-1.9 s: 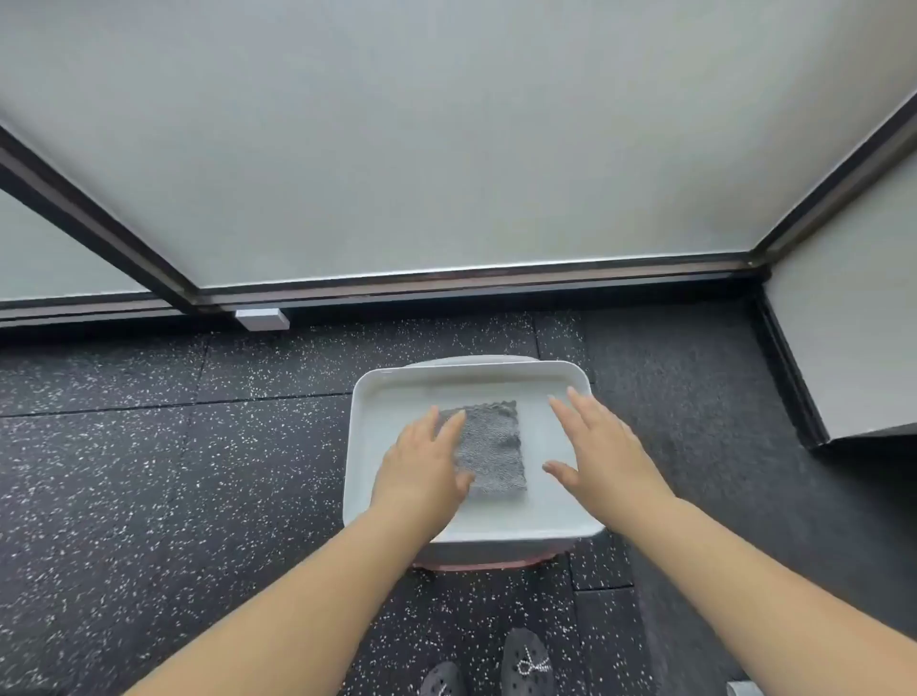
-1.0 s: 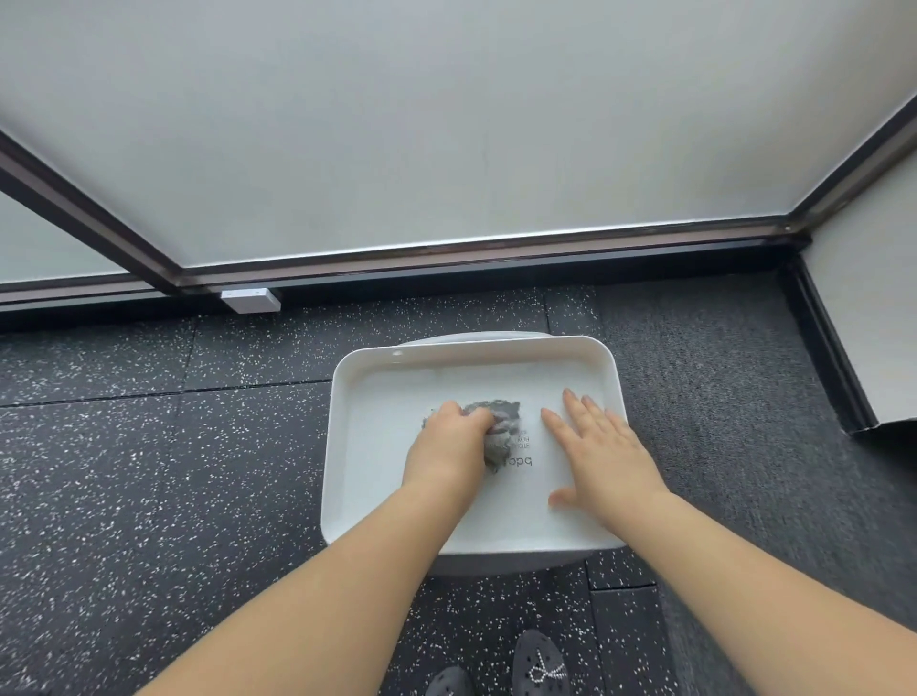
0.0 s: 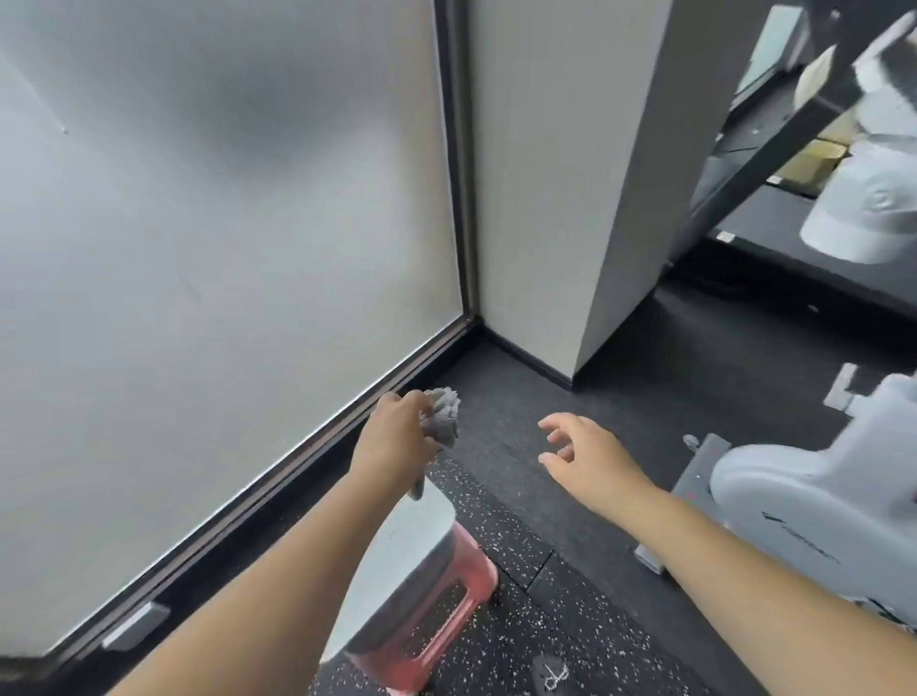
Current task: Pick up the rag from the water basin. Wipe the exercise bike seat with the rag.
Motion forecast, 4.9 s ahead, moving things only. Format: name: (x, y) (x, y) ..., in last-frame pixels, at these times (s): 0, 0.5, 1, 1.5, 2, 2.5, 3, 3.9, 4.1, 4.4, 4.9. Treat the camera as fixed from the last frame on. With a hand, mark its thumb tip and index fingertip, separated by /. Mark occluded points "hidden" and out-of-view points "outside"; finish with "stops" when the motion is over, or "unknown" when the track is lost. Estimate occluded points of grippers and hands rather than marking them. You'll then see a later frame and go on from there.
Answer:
gray rag: (437, 419) outside outside outside hidden outside outside outside outside outside outside
left hand: (422, 436)/(434, 405) outside outside outside unknown
right hand: (542, 453)/(537, 425) outside unknown

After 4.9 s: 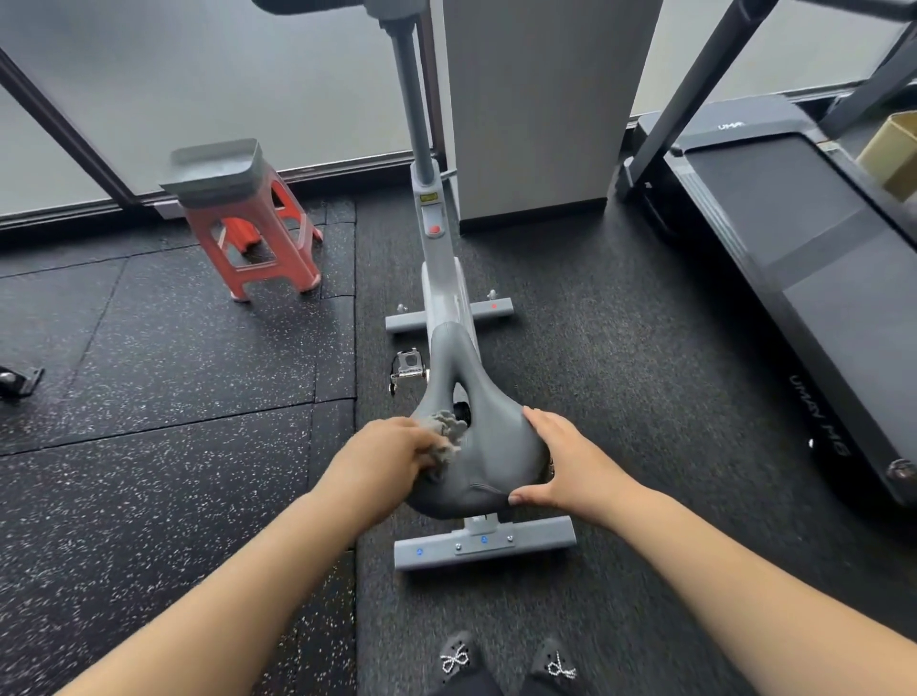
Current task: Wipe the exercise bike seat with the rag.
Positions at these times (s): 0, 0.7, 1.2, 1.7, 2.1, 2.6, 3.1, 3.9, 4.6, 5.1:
gray rag: (443, 441) (445, 399) (453, 423) (385, 415) (461, 438) (526, 435) (450, 312) (458, 463) (455, 453) (461, 468)
left hand: (432, 448)/(449, 437) (425, 427)/(458, 397) (484, 456)/(479, 400) (398, 420)/(395, 385) (471, 467)/(465, 428) (549, 467)/(550, 423) (465, 303)/(452, 315) (464, 513)/(461, 471) (476, 480)/(472, 437) (443, 503)/(472, 458)
right hand: (504, 501)/(525, 402) (503, 497)/(523, 403) (504, 497)/(522, 403) (505, 496)/(523, 402) (505, 495)/(523, 402) (530, 491)/(534, 424) (508, 488)/(536, 405) stops

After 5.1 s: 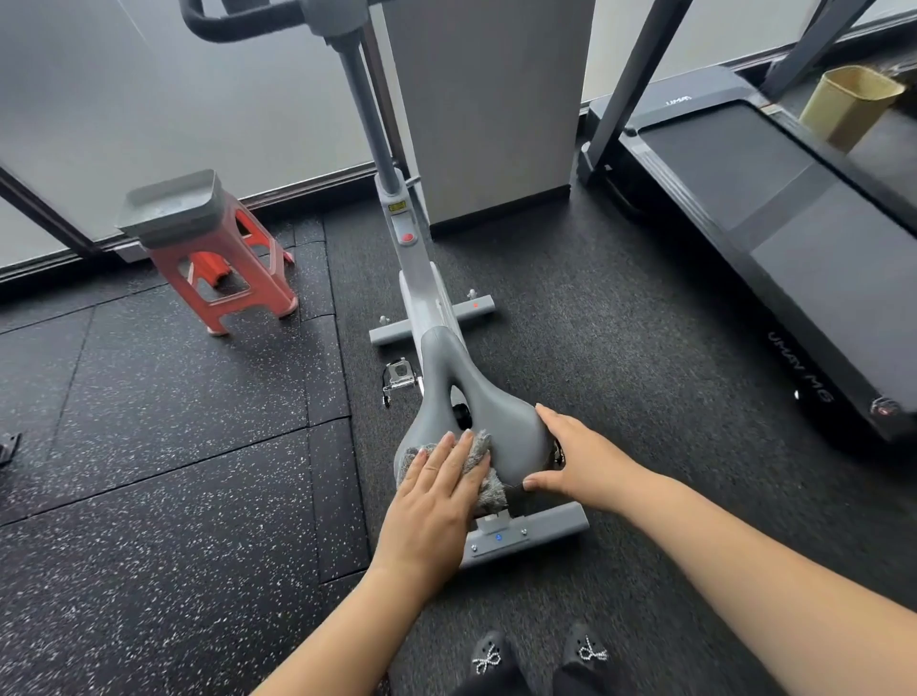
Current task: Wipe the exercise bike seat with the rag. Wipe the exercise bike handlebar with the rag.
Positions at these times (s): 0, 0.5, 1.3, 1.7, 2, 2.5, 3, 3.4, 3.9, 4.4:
gray rag: (470, 469) (396, 381) (639, 203) (584, 141) (552, 72) outside outside outside outside outside
left hand: (457, 506)/(479, 458) (407, 384)/(401, 366) (654, 203)/(633, 200) (594, 135)/(580, 139) (561, 68)/(548, 74) outside outside outside outside outside
right hand: (519, 483)/(537, 398) (558, 433)/(563, 384) (738, 218)/(723, 200) (680, 135)/(668, 125) (629, 58)/(618, 47) outside outside outside outside outside

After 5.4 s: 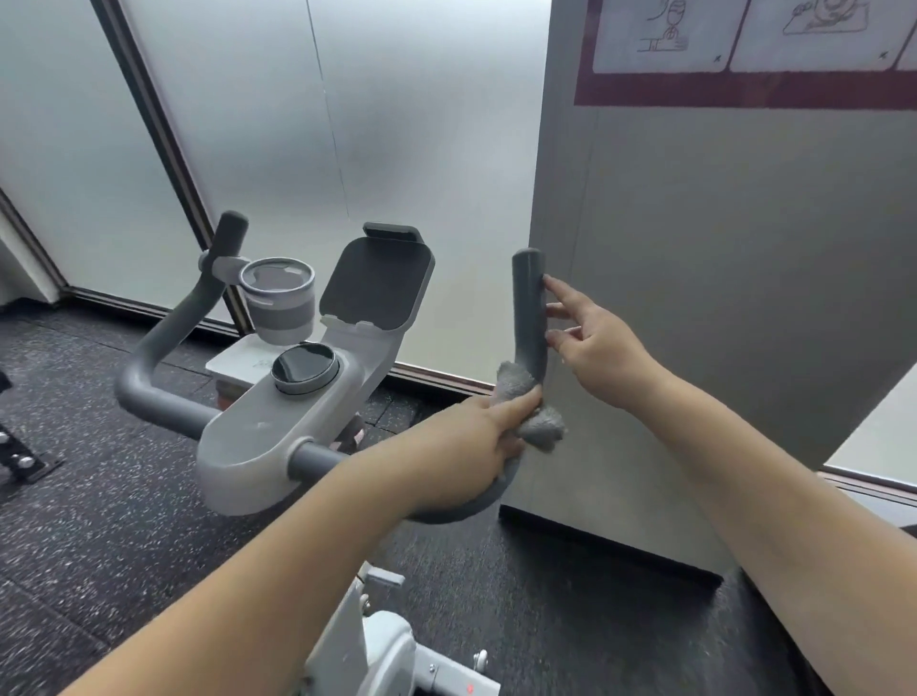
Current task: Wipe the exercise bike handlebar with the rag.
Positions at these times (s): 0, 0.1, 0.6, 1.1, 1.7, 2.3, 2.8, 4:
gray rag: (527, 406) (516, 443) (513, 406) (372, 462) (408, 484) (429, 488) (323, 427) (261, 413)
left hand: (521, 431)/(544, 382) (502, 472)/(540, 427) (526, 442)/(526, 381) (340, 459)/(405, 438) (389, 519)/(433, 467) (414, 509)/(460, 449) (304, 425)/(351, 389) (248, 428)/(272, 395)
right hand: (548, 328)/(538, 271) (541, 339)/(538, 276) (528, 383)/(533, 328) (508, 419)/(520, 375) (492, 434)/(532, 381) (493, 439)/(533, 385) (480, 428)/(512, 369) (318, 485)/(333, 458)

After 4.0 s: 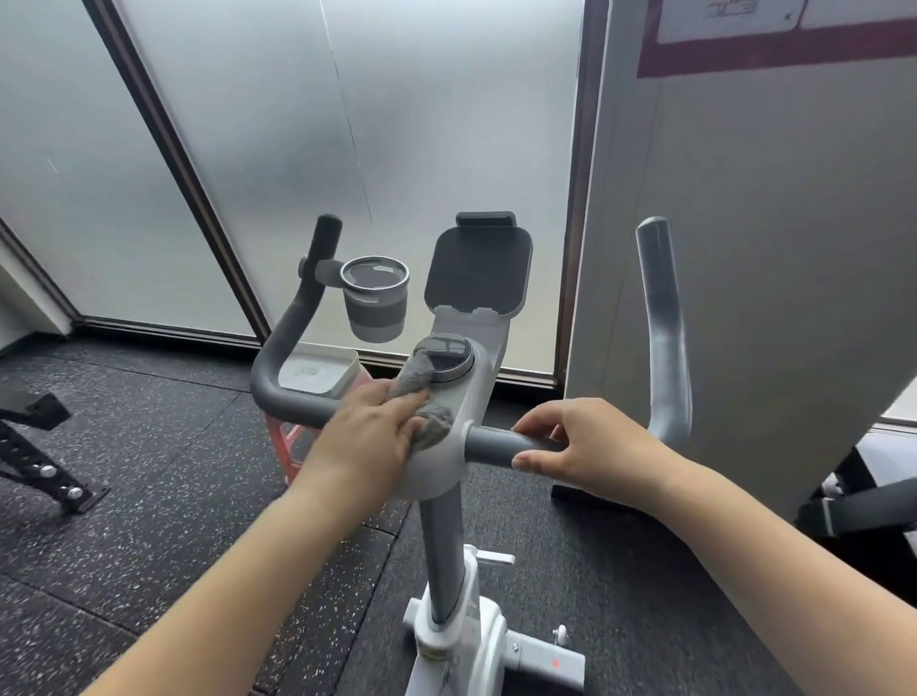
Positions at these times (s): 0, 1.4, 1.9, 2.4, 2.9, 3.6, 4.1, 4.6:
gray rag: (421, 402) (413, 337) (464, 398) (451, 396) (314, 385) (315, 383) (318, 379) (329, 386)
left hand: (415, 416)/(426, 384) (415, 332)/(420, 323) (458, 424)/(462, 398) (455, 416)/(450, 392) (298, 377)/(308, 370) (309, 383)/(313, 390) (312, 371)/(308, 394) (325, 377)/(326, 396)
right hand: (509, 460)/(507, 436) (510, 462)/(507, 435) (513, 460)/(508, 434) (514, 462)/(509, 436) (490, 429)/(490, 384) (409, 382)/(425, 313) stops

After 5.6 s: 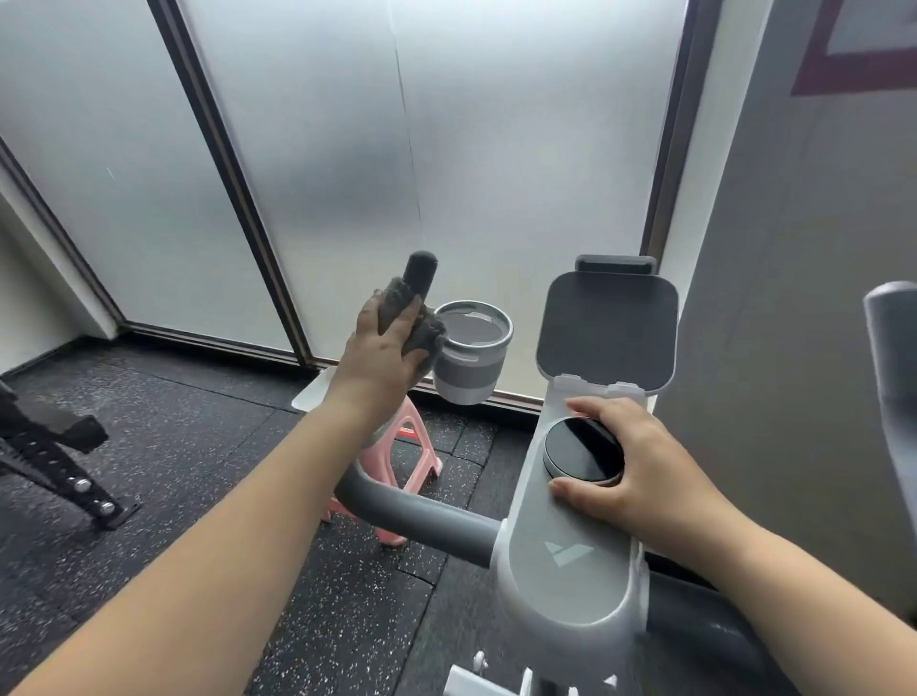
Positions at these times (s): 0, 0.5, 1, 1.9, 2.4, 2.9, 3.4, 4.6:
gray rag: (410, 321) (372, 413) (376, 399) (391, 347) (385, 363) (375, 435) (407, 472) (594, 412)
left hand: (421, 349)/(416, 302) (354, 421)/(382, 395) (373, 404)/(384, 364) (385, 365)/(379, 345) (398, 394)/(378, 339) (358, 441)/(367, 432) (400, 477)/(412, 459) (576, 432)/(593, 397)
right hand: (547, 483)/(559, 391) (547, 483)/(559, 393) (546, 484)/(562, 390) (546, 483)/(563, 394) (548, 487)/(568, 400) (547, 484)/(566, 401) (549, 484)/(567, 403) (636, 416)/(615, 392)

